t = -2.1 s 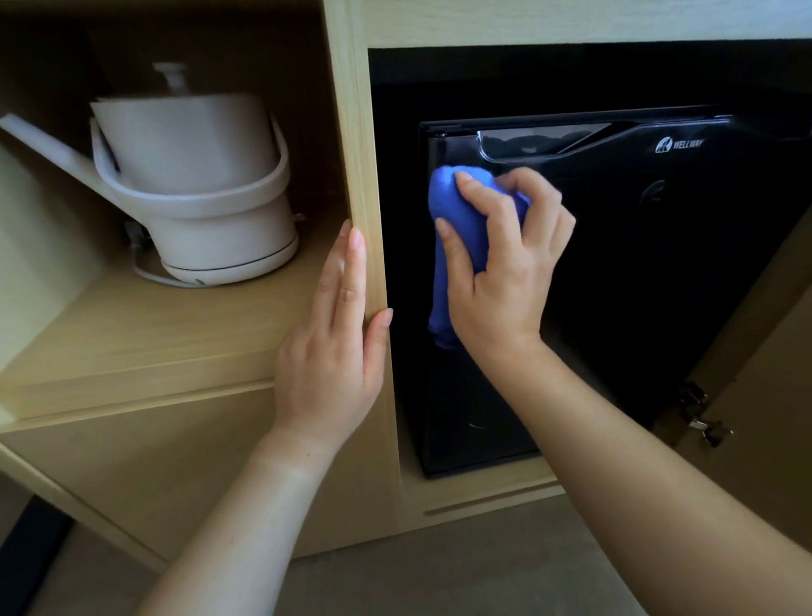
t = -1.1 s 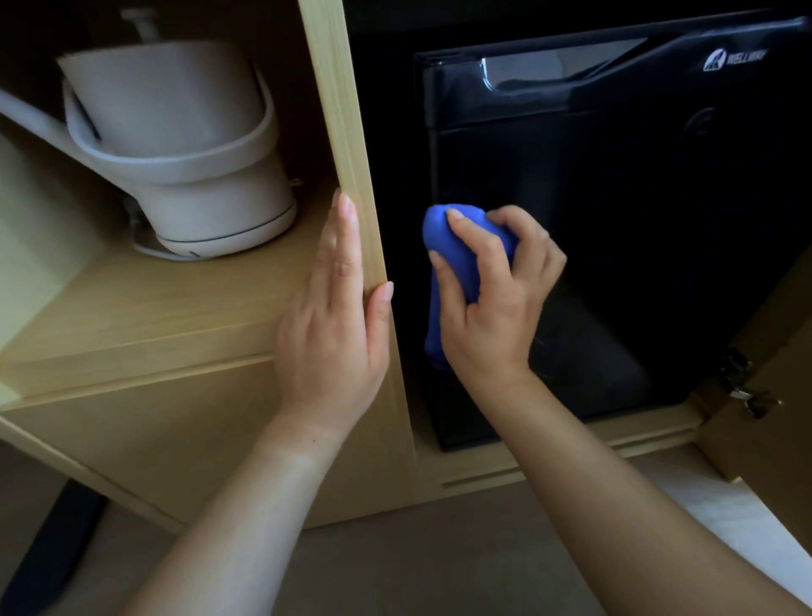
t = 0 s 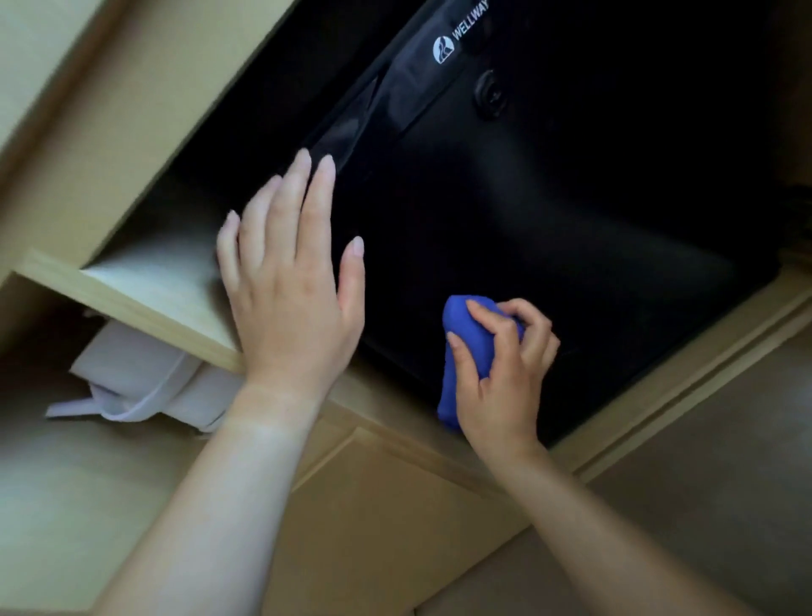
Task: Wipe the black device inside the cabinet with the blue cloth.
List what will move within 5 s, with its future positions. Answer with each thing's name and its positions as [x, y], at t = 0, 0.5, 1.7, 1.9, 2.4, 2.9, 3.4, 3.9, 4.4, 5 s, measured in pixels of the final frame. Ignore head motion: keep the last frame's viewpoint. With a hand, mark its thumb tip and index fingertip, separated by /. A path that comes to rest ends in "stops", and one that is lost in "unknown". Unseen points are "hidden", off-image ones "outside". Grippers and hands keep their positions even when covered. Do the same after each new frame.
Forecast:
blue cloth: [469, 349] [456, 341] [433, 383] [411, 378] [529, 377] [552, 353] [580, 345] [599, 343] [623, 355] [690, 330]
left hand: [345, 236]/[313, 158] [356, 253]/[316, 178] [344, 428]/[296, 400] [347, 427]/[297, 398] [396, 436]/[358, 396] [468, 272]/[462, 206] [470, 257]/[468, 197] [570, 259]/[585, 207] [570, 249]/[586, 201] [663, 232]/[677, 180]
right hand: [457, 332]/[474, 305] [438, 330]/[458, 299] [415, 372]/[416, 347] [395, 368]/[394, 344] [521, 343]/[540, 315] [551, 327]/[571, 305] [590, 308]/[616, 295] [612, 304]/[639, 291] [655, 315]/[677, 307] [723, 284]/[746, 272]

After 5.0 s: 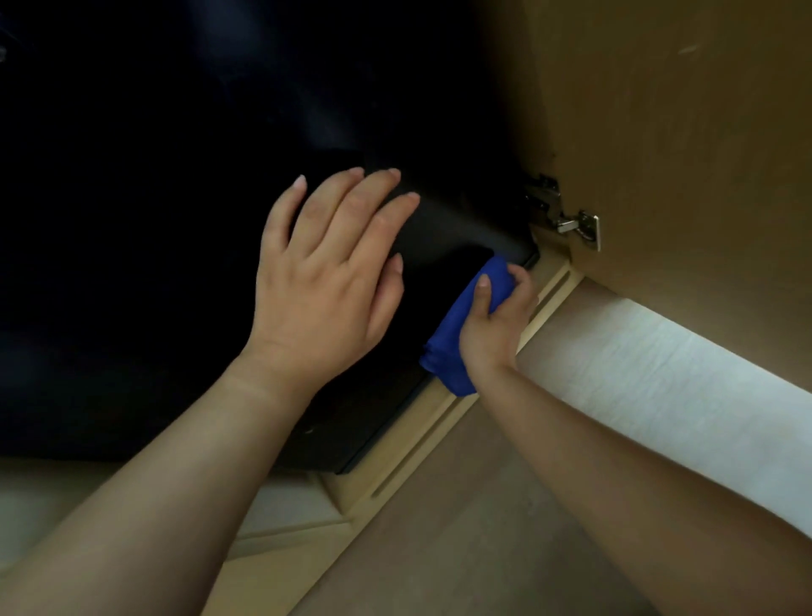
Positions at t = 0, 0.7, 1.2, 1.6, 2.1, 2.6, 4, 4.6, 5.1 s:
blue cloth: [466, 324] [494, 294] [481, 310] [449, 312] [86, 367] [172, 463] [282, 456] [268, 455] [333, 455]
left hand: [386, 245]/[392, 182] [387, 233]/[388, 175] [386, 233]/[389, 178] [329, 313]/[320, 245] outside outside [53, 564]/[53, 526] [51, 564]/[49, 526] [156, 513]/[142, 462]
right hand: [486, 277]/[506, 262] [523, 246]/[537, 243] [503, 262]/[521, 252] [452, 246]/[465, 223] [11, 338]/[27, 261] [148, 439]/[132, 407] [293, 426]/[328, 404] [273, 423]/[313, 399] [348, 419]/[379, 402]

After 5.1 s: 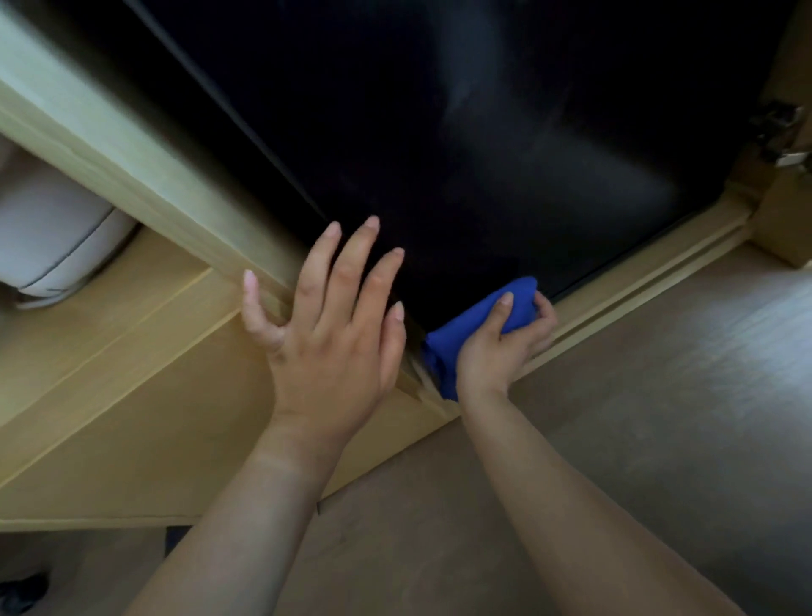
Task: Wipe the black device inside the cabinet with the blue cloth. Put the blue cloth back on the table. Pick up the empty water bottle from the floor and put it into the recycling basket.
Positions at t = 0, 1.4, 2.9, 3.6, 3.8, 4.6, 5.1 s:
blue cloth: [477, 328] [563, 274] hidden hidden hidden hidden hidden
left hand: [386, 291]/[382, 244] [441, 256]/[441, 197] unknown
right hand: [508, 294]/[533, 291] [593, 236]/[616, 230] unknown

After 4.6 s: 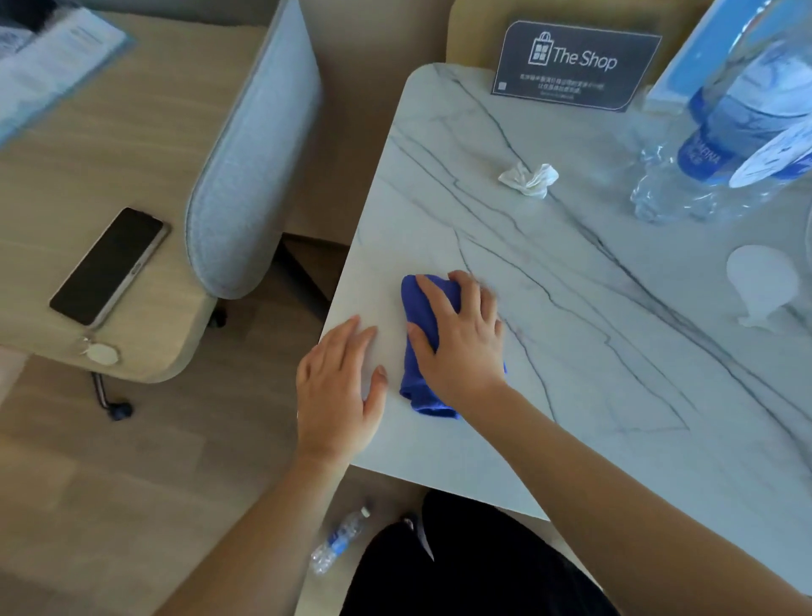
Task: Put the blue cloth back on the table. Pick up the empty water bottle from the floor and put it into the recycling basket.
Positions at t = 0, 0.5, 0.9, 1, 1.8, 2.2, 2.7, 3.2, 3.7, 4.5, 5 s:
blue cloth: [434, 343] [432, 339] [438, 384] [438, 384] hidden hidden hidden hidden hidden hidden hidden
empty plastic bottle with red and white label: [502, 603] [502, 603] [502, 603] [502, 603] [502, 603] [502, 603] [502, 603] [502, 603] [502, 603] outside outside
left hand: [377, 367]/[370, 332] [383, 369]/[374, 334] [383, 475]/[386, 413] [403, 578]/[414, 489] outside outside outside outside outside outside outside
right hand: [414, 320]/[425, 279] [421, 317]/[450, 274] [456, 544]/[519, 490] outside/[543, 579] outside outside outside outside outside outside outside

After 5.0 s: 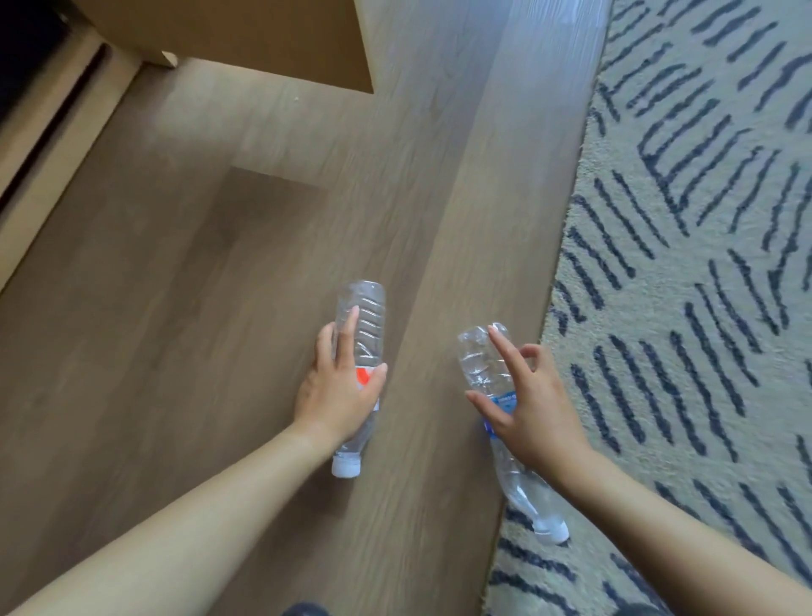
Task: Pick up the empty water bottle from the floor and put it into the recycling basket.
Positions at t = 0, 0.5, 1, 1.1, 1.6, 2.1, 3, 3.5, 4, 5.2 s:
empty plastic bottle with blue label: [507, 429] [578, 436] hidden hidden hidden hidden hidden hidden outside outside
empty plastic bottle with red and white label: [357, 375] [350, 355] hidden hidden hidden hidden hidden hidden hidden outside
left hand: [382, 362]/[350, 305] [386, 342]/[363, 247] unknown
right hand: [470, 389]/[492, 324] [530, 363]/[572, 274] unknown

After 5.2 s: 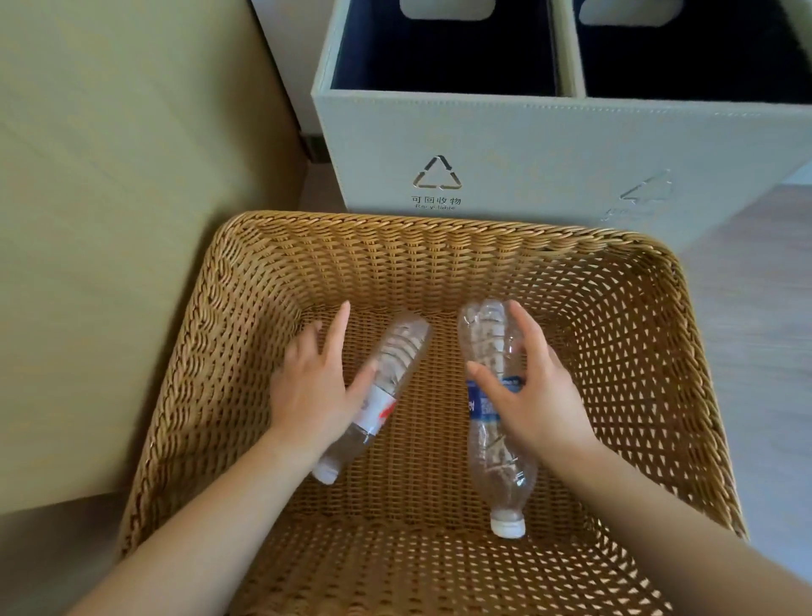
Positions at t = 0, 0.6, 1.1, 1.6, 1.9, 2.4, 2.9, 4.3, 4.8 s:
empty plastic bottle with blue label: [496, 411] [425, 409] [413, 417] [413, 417] [413, 417] [413, 417] [413, 417] [413, 417] hidden
left hand: [372, 356]/[338, 296] [293, 379]/[281, 334] [324, 370]/[307, 313] unknown
right hand: [471, 363]/[517, 298] [411, 369]/[465, 317] [415, 394]/[446, 310] unknown

